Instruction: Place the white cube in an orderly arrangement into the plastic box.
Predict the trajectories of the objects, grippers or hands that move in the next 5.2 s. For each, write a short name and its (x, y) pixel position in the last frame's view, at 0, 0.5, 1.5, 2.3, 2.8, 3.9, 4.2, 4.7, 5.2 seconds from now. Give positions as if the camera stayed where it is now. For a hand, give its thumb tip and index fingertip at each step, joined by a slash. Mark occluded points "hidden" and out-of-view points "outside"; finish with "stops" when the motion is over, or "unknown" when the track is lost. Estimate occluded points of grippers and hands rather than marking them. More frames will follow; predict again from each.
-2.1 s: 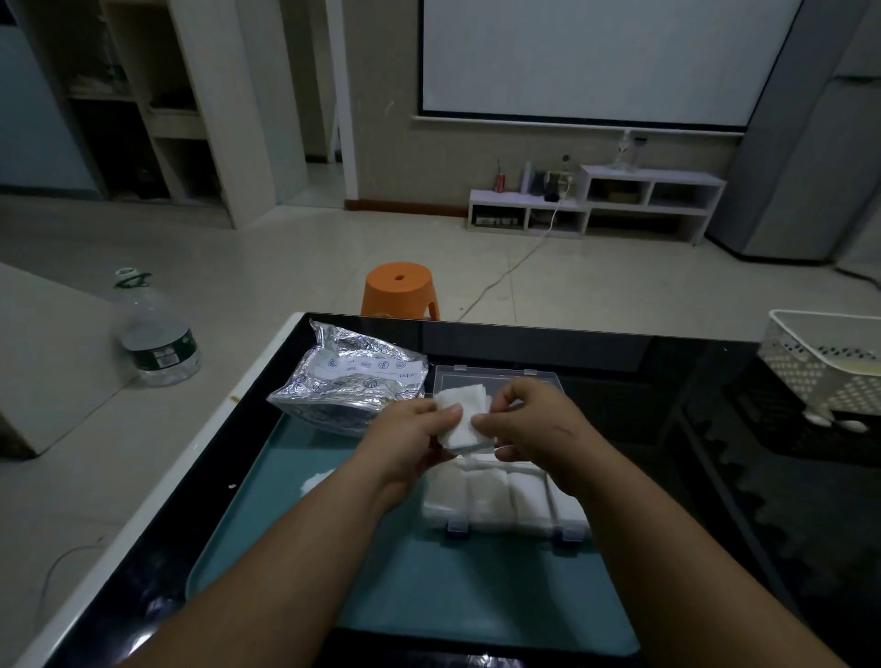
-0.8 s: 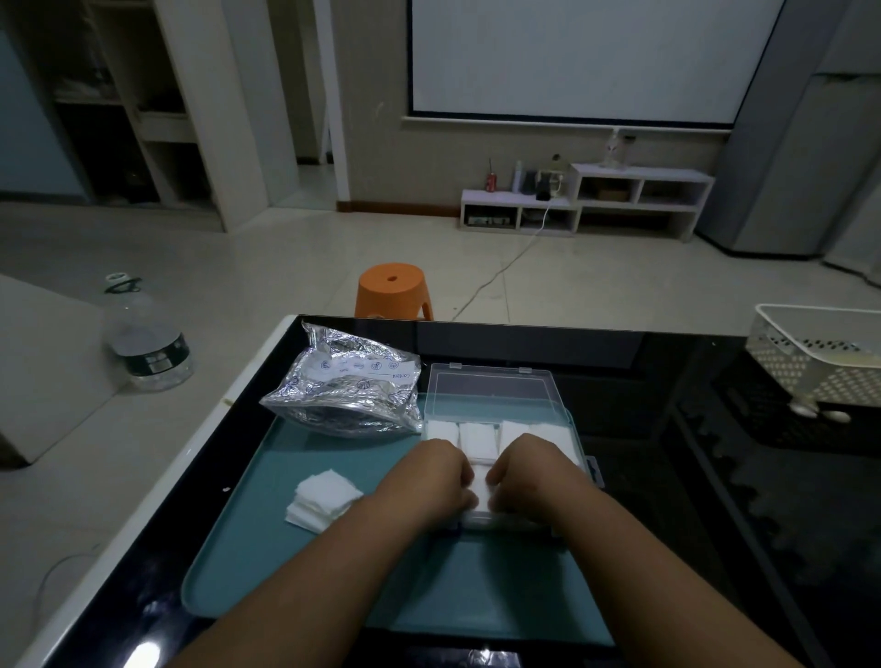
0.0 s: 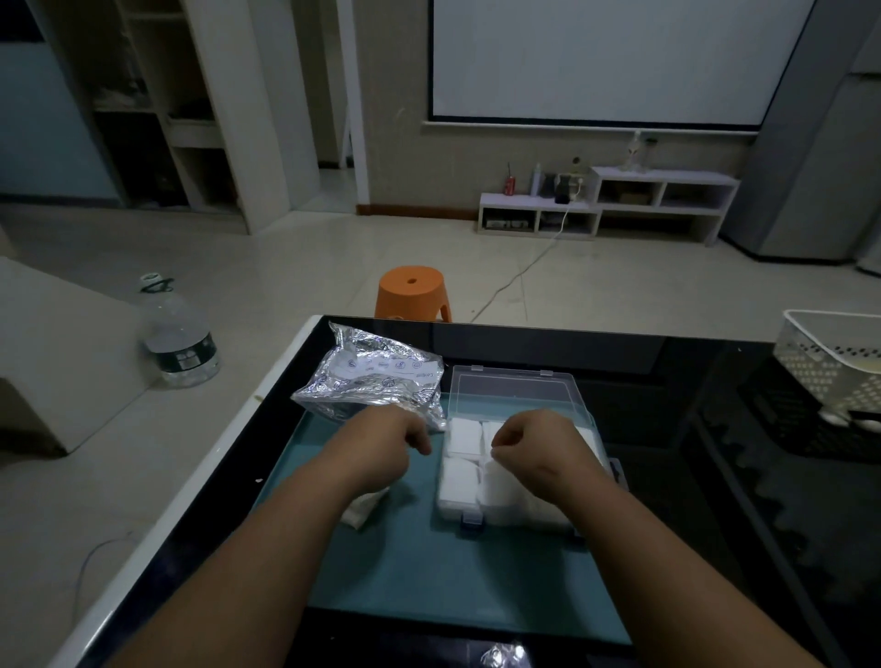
white square pad stack: (361, 508) (357, 501) (451, 420) (465, 411) (467, 409) (453, 430) (459, 429) stops
left hand: (394, 441)/(431, 447) (383, 496)/(373, 473) (429, 408)/(465, 397) (456, 411)/(449, 407) (456, 423)/(463, 404) (479, 442)/(473, 386) (484, 454)/(488, 394) (484, 455)/(487, 394) (481, 446)/(477, 386)
right hand: (498, 444)/(490, 447) (478, 453)/(470, 456) (454, 415)/(470, 403) (483, 413)/(480, 413) (479, 409)/(481, 401) (442, 469)/(445, 358) (454, 461)/(449, 351) (452, 472)/(443, 360) (446, 470)/(441, 363)

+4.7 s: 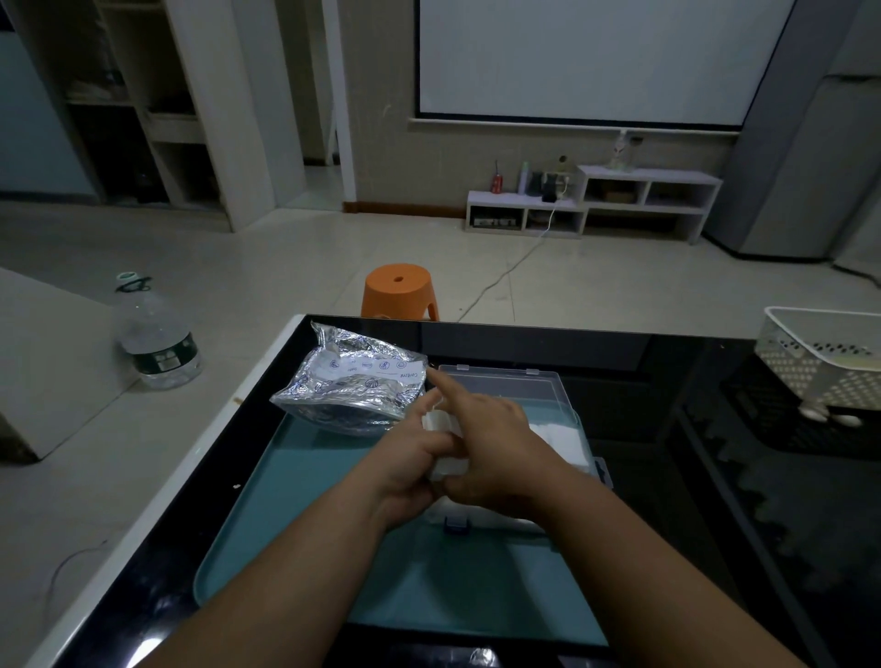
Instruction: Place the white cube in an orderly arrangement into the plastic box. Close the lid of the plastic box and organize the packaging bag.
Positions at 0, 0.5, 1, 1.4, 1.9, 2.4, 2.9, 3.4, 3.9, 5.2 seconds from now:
white square pad stack: (442, 439) (439, 436) (434, 428) (513, 427) (580, 476) (576, 495) (573, 500) (477, 460) stops
clear plastic box with hinged lid: (509, 474) (509, 474) (509, 474) (509, 474) (509, 474) (509, 474) (509, 474) (509, 474) (490, 484) (453, 464)
left hand: (468, 456)/(471, 394) (465, 447)/(462, 386) (432, 407)/(448, 408) (494, 414)/(501, 416) (526, 463)/(519, 446) (527, 486)/(526, 465) (526, 496)/(517, 497) (480, 436)/(500, 428) (414, 427)/(429, 424) (374, 366)/(402, 385)
right hand: (435, 474)/(426, 360) (429, 472)/(424, 363) (466, 446)/(455, 363) (504, 426)/(517, 419) (549, 473)/(554, 472) (540, 488)/(534, 478) (549, 484)/(534, 477) (573, 445)/(552, 425) (564, 435)/(557, 439) (532, 385)/(522, 396)

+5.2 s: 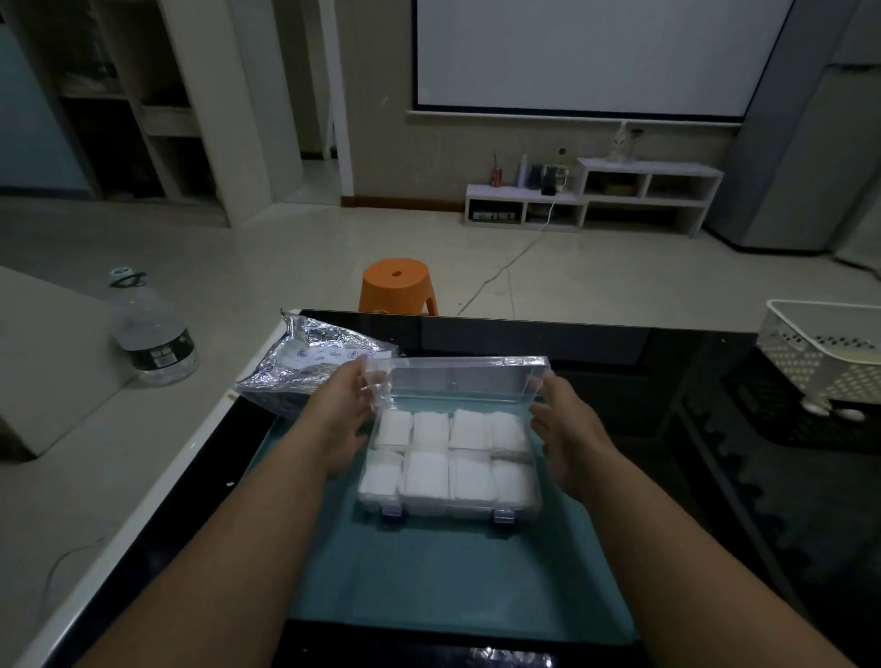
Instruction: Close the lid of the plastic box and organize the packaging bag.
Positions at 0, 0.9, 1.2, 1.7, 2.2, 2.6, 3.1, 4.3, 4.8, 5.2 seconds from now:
clear plastic box with hinged lid: (450, 461) (451, 439) (454, 439) (454, 438) (453, 440) (454, 437) (511, 425) (509, 446) stops
silver foil packaging bag: (311, 362) (311, 362) (311, 362) (311, 362) (311, 362) (311, 362) (311, 362) (468, 361) (439, 372) (419, 365)
left hand: (370, 362)/(398, 381) (390, 455)/(395, 415) (422, 485)/(400, 427) (427, 479)/(405, 427) (420, 471)/(408, 420) (371, 442)/(377, 428) (433, 456)/(446, 431) (419, 380)/(427, 363) (369, 357)/(351, 358) (352, 354)/(351, 326)
right hand: (531, 380)/(520, 392) (517, 458)/(513, 426) (490, 489)/(503, 432) (481, 485)/(502, 429) (495, 482)/(503, 430) (472, 439)/(472, 428) (510, 434)/(520, 445) (493, 395)/(493, 391) (487, 407)/(493, 406) (505, 392)/(507, 400)

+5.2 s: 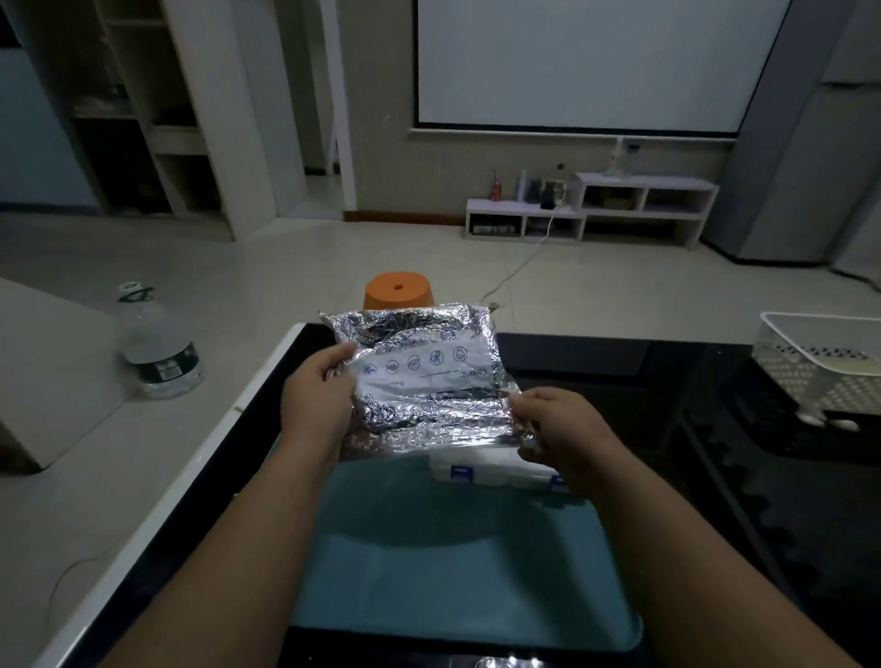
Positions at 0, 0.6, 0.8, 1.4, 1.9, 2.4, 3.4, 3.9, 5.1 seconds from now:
silver foil packaging bag: (421, 377) (430, 375) (412, 385) (409, 395) (410, 395) (407, 400) (455, 377) (459, 375) (382, 388)
left hand: (357, 367)/(356, 340) (464, 435)/(474, 424) (456, 420)/(465, 413) (448, 423)/(454, 426) (447, 426)/(451, 431) (473, 429)/(469, 419) (361, 347)/(368, 352) (352, 333)/(336, 319) (305, 424)/(315, 383)
right hand: (504, 403)/(506, 411) (501, 420)/(488, 406) (496, 415)/(486, 412) (497, 436)/(486, 421) (494, 433)/(489, 428) (495, 431)/(492, 416) (562, 373)/(550, 362) (533, 364)/(527, 376) (449, 445)/(432, 408)

